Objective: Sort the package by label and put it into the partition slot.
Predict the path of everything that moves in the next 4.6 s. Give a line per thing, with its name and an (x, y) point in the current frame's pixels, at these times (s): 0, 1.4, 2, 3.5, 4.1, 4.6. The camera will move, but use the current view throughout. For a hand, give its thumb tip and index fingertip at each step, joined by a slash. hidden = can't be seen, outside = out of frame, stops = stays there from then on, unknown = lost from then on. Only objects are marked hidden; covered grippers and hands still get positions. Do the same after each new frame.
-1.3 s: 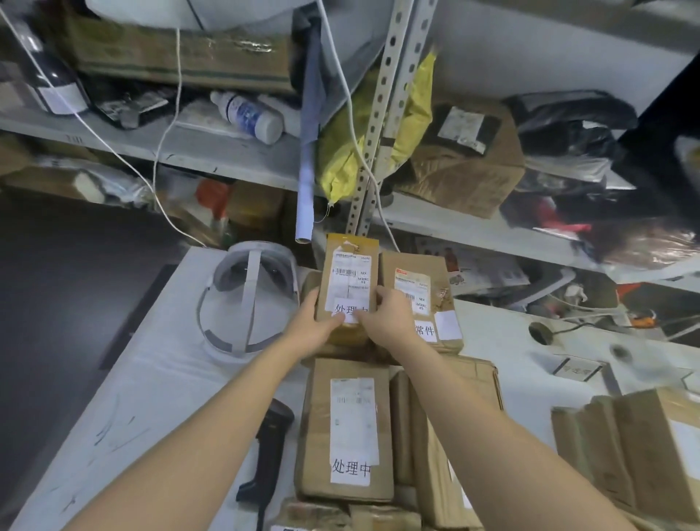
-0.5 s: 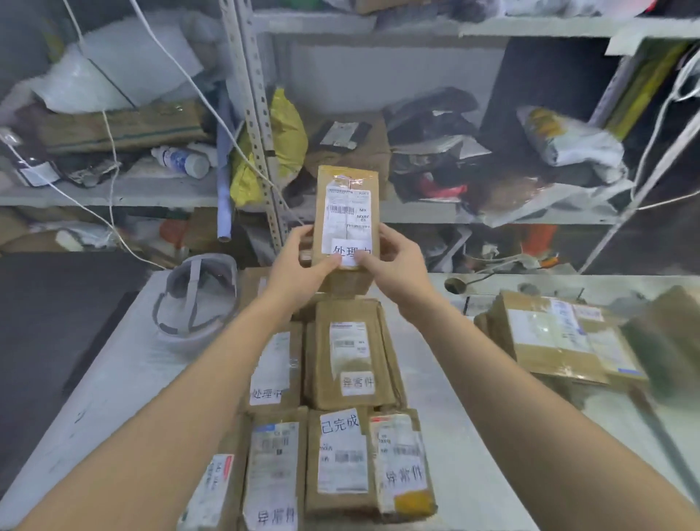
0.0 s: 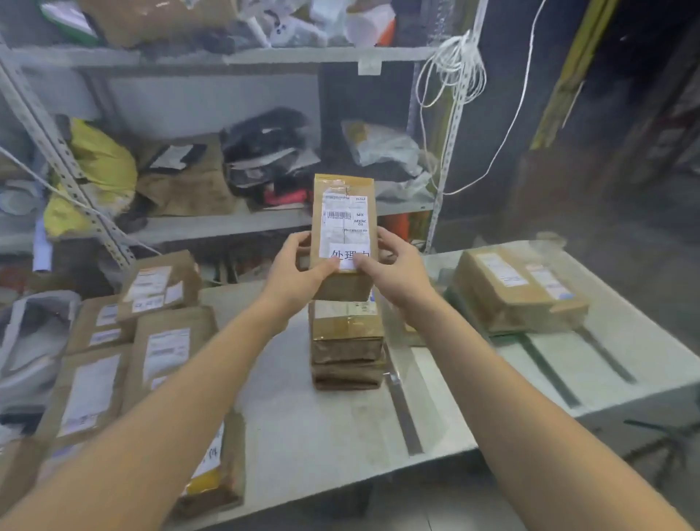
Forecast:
narrow cardboard box with yellow tape (处理中): (345, 232) (431, 285) stops
flat worn cardboard box (异常件): (170, 353) (170, 353) (170, 353) (185, 326) (352, 283) (582, 305)
left hand: (338, 256)/(318, 232) (393, 264)/(366, 239) (170, 342)/(125, 315) (154, 345)/(137, 317) (330, 298)/(312, 258) (587, 319)/(543, 277)
right hand: (354, 253)/(359, 226) (425, 255)/(414, 238) (268, 305)/(255, 278) (193, 326)/(212, 308) (375, 295)/(387, 275) (621, 326)/(614, 304)

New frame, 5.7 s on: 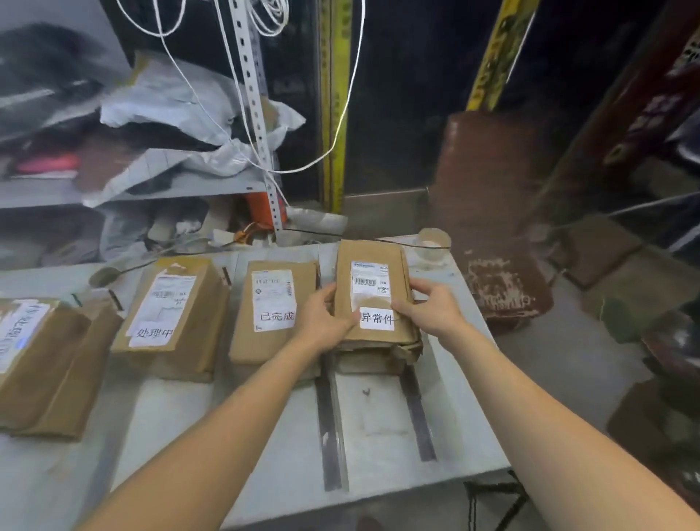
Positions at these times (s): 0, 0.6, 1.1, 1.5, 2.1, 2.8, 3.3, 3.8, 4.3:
flat worn cardboard box (异常件): (373, 292) (374, 300) (371, 336) stops
left hand: (363, 313)/(341, 284) (370, 320)/(358, 305) (235, 271)/(204, 227) outside outside outside outside outside outside
right hand: (388, 305)/(401, 283) (393, 306)/(397, 298) (278, 277)/(282, 244) (24, 335)/(35, 294) outside outside outside outside outside

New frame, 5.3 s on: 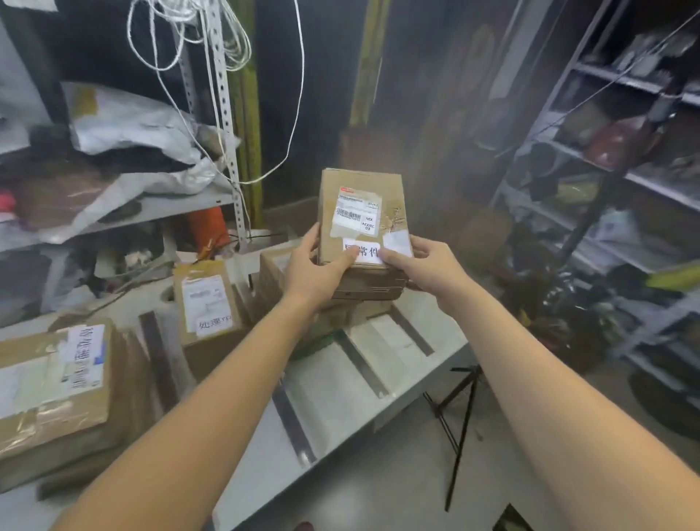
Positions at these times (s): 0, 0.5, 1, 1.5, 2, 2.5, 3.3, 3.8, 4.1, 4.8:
thick cardboard box with white stickers (异常件): (364, 228) (380, 219) (363, 236) (365, 237) stops
left hand: (356, 244)/(325, 218) (380, 223)/(361, 213) (380, 233)/(356, 227) (377, 234)/(349, 223) (278, 292)/(240, 255) outside outside outside outside outside
right hand: (379, 248)/(387, 235) (409, 221)/(407, 212) (397, 234)/(391, 228) (395, 222)/(391, 211) (328, 259)/(311, 225) (74, 400)/(46, 351) outside outside outside outside

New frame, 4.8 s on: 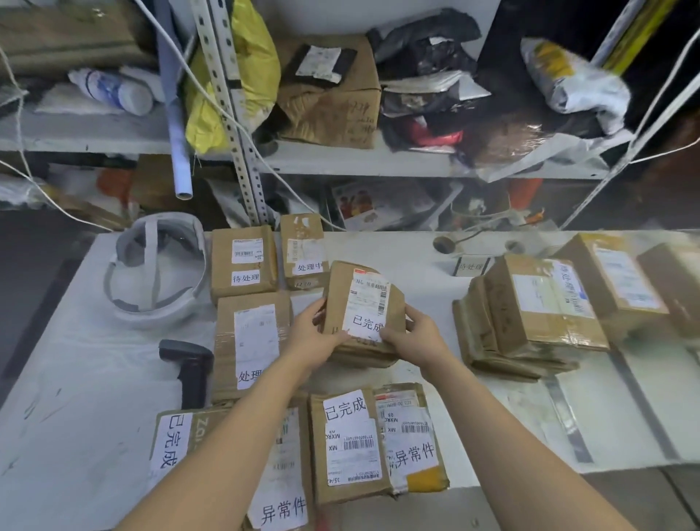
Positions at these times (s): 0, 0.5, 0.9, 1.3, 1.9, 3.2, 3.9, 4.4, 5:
cardboard box with a crushed corner (已完成): (365, 312) (461, 254) (691, 271) outside outside outside stops
left hand: (347, 336)/(328, 297) (461, 291)/(424, 236) outside/(697, 256) outside outside outside (669, 285)/(624, 242) (422, 343)/(378, 297) (255, 324)/(213, 302)
right hand: (383, 333)/(382, 309) (507, 296)/(508, 258) outside outside outside outside outside (525, 310)/(505, 261) (320, 311)/(317, 277)

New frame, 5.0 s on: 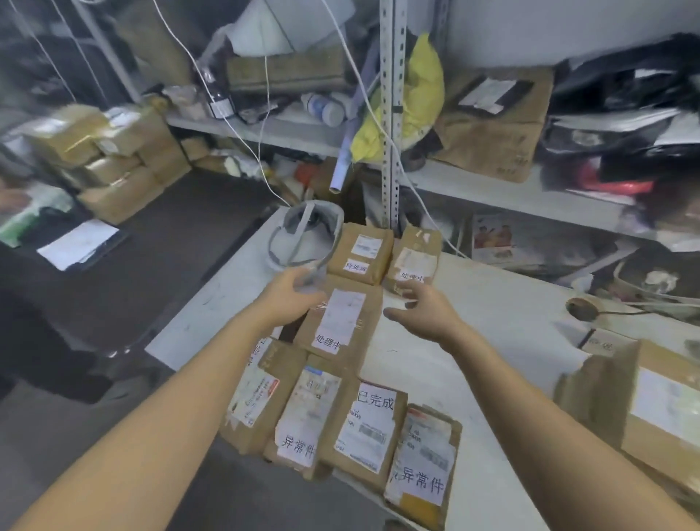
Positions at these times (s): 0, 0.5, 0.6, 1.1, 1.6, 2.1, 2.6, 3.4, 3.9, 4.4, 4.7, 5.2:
wide cardboard box with long white label (处理中): (340, 321) (337, 320) (337, 321) (357, 303) (448, 295) outside outside outside outside stops
left hand: (330, 294)/(312, 268) (315, 319)/(320, 301) (314, 319)/(321, 292) (327, 306)/(333, 269) (415, 302)/(420, 254) outside/(694, 298) outside outside outside (654, 422)/(626, 337) (437, 407)/(417, 342) (337, 340)/(328, 302)
right hand: (386, 308)/(400, 281) (344, 331)/(365, 320) (344, 332)/(361, 319) (360, 314)/(384, 297) (457, 320)/(497, 300) outside outside outside outside outside (628, 450)/(625, 373) (465, 366)/(475, 312)

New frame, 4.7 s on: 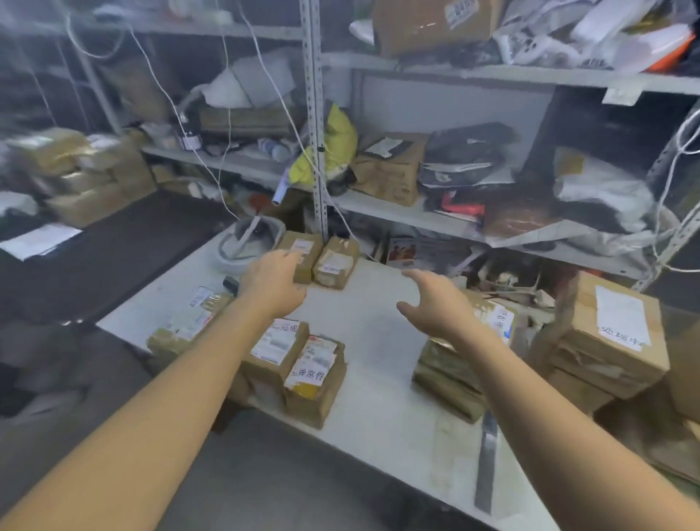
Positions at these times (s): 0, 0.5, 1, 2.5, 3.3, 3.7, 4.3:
small cardboard box with torn label (处理中): (336, 263) (336, 263) (336, 263) (355, 251) (460, 217) (605, 257) (638, 285)
left hand: (303, 283)/(297, 252) (254, 264)/(252, 244) (292, 252)/(291, 241) (340, 262)/(343, 250) (442, 233)/(442, 213) (589, 275)/(584, 249) (626, 297)/(616, 282)
right hand: (399, 300)/(405, 268) (334, 282)/(344, 254) (347, 265)/(356, 252) (355, 268)/(354, 259) (462, 249)/(464, 238) (621, 287)/(629, 275) (656, 307)/(670, 306)

